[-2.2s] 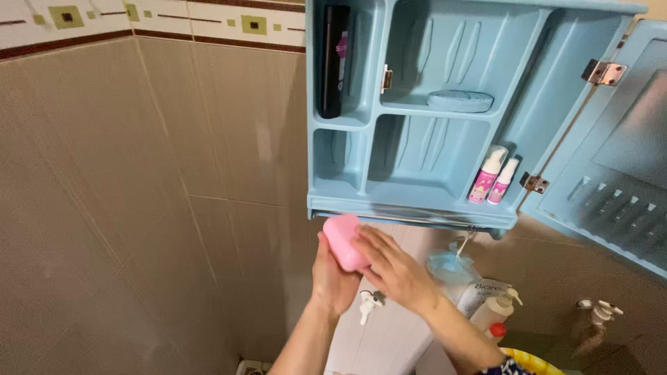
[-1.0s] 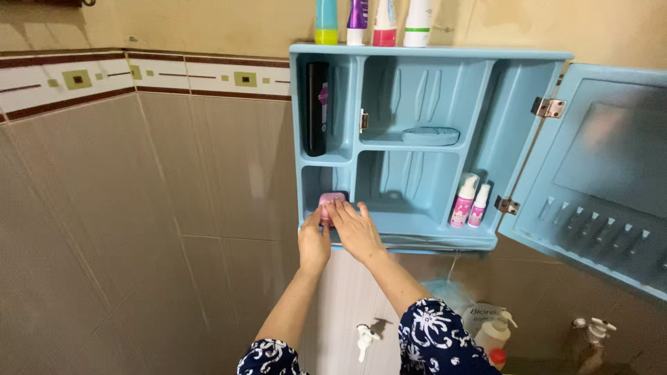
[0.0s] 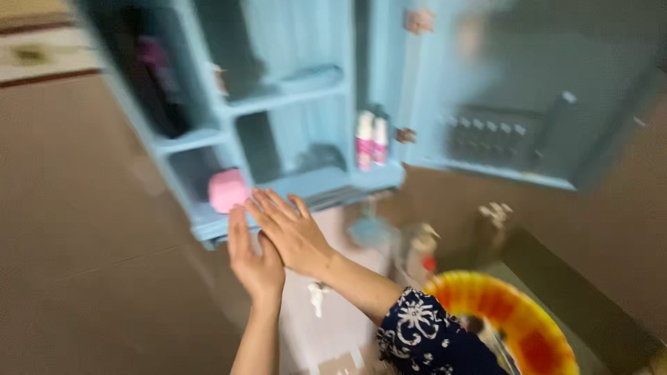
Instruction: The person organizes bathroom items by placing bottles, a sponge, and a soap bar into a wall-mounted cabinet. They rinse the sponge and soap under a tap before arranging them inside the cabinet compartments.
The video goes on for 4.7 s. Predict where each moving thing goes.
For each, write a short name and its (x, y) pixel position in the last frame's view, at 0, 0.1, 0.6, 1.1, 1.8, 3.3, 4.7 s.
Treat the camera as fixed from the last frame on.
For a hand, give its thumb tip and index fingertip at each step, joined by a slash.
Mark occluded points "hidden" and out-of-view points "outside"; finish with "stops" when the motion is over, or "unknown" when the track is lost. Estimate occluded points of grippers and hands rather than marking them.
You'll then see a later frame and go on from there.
white and green toothpaste tube: hidden hidden (513, 362) (513, 362) (511, 352) (407, 314) (429, 314)
left hand: (261, 237)/(242, 209) (295, 255)/(274, 227) (448, 350)/(446, 323) outside outside (391, 340)/(391, 344) (395, 348)/(398, 350)
right hand: (268, 237)/(254, 202) (298, 256)/(289, 220) (562, 341)/(557, 324) outside outside (414, 300)/(412, 308) (491, 345)/(490, 336)

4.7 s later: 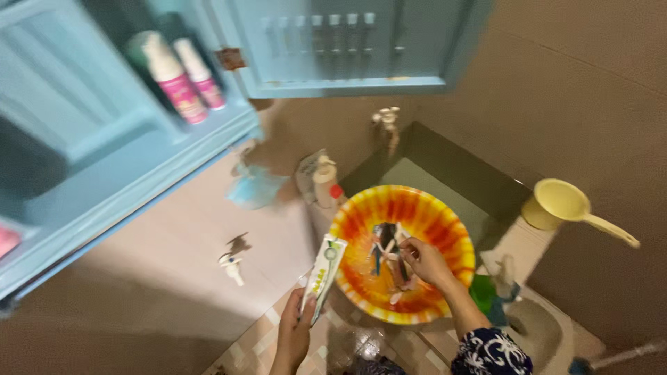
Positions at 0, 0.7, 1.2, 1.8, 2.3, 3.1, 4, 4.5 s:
white and green toothpaste tube: (323, 274) (368, 273) (370, 267) (350, 224) (329, 266) (318, 271) (353, 267) (344, 268)
dark blue cloth: (498, 309) (512, 307) (579, 290) (338, 273) (325, 219) (337, 303) (518, 303) (509, 321)
left hand: (313, 299)/(317, 296) (369, 304)/(366, 283) (355, 275)/(382, 279) (337, 277)/(343, 261) (327, 300)/(328, 282) (316, 287)/(312, 270) (369, 295)/(350, 272) (344, 298)/(327, 268)
right hand: (403, 252)/(401, 244) (493, 321)/(500, 307) (598, 293)/(599, 286) (350, 283)/(346, 244) (347, 214)/(346, 193) (314, 292)/(331, 286) (510, 293)/(526, 296) (582, 249)/(590, 245)

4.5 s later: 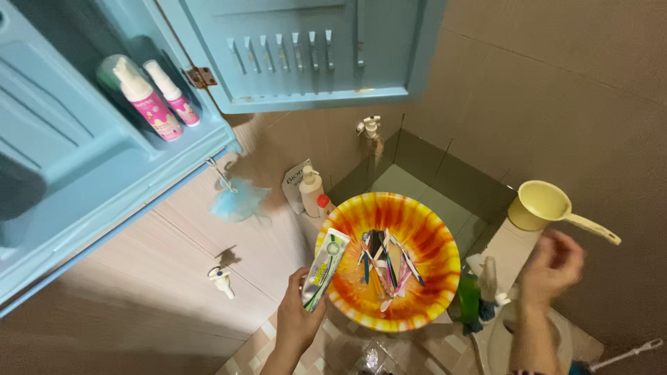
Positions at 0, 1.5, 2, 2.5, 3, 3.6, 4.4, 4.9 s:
white and green toothpaste tube: (324, 269) (76, 178) (74, 174) stops
pink and white toothbrush: hidden hidden hidden hidden (390, 272) (340, 264) (279, 258) (269, 258)
black and green toothbrush: (390, 266) (390, 266) (390, 266) (390, 266) (390, 266) (390, 266) (389, 253) (381, 251)
left hand: (324, 297)/(307, 269) (68, 202)/(69, 195) (65, 213)/(54, 181) (170, 262)/(163, 245) (323, 323)/(324, 311) (334, 284)/(331, 273) (285, 264)/(289, 252) (276, 265)/(282, 254)
right hand: (546, 239)/(553, 235) (131, 171)/(111, 167) (138, 162)/(111, 159) (383, 204)/(374, 197) (389, 272)/(391, 267) (348, 283)/(347, 274) (389, 270)/(389, 262) (376, 244)/(379, 233)

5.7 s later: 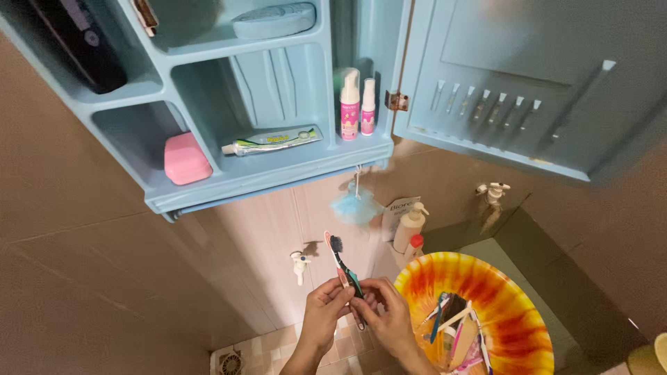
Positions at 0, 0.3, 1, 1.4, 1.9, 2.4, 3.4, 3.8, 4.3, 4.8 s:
pink and white toothbrush: (343, 278) (353, 284) (491, 340) outside outside outside (557, 361) stops
black and green toothbrush: (350, 275) (367, 286) (515, 357) outside outside outside hidden hidden hidden hidden
blue toothbrush: (436, 322) (436, 322) (436, 322) (436, 322) (436, 322) (436, 322) (412, 306) (423, 287) (369, 292) (354, 297)
left hand: (349, 288)/(355, 281) (359, 296)/(364, 290) (499, 366)/(502, 356) (455, 357)/(458, 349) (403, 344)/(405, 338) (407, 333)/(407, 330) (353, 303)/(358, 298) (361, 305)/(363, 298) (360, 282)/(360, 269) (346, 285)/(348, 271)
right hand: (356, 300)/(360, 285) (363, 310)/(373, 290) outside/(519, 358) outside outside outside (409, 306)/(411, 302) (419, 294)/(423, 288) (377, 317)/(375, 307) (360, 322)/(356, 312)

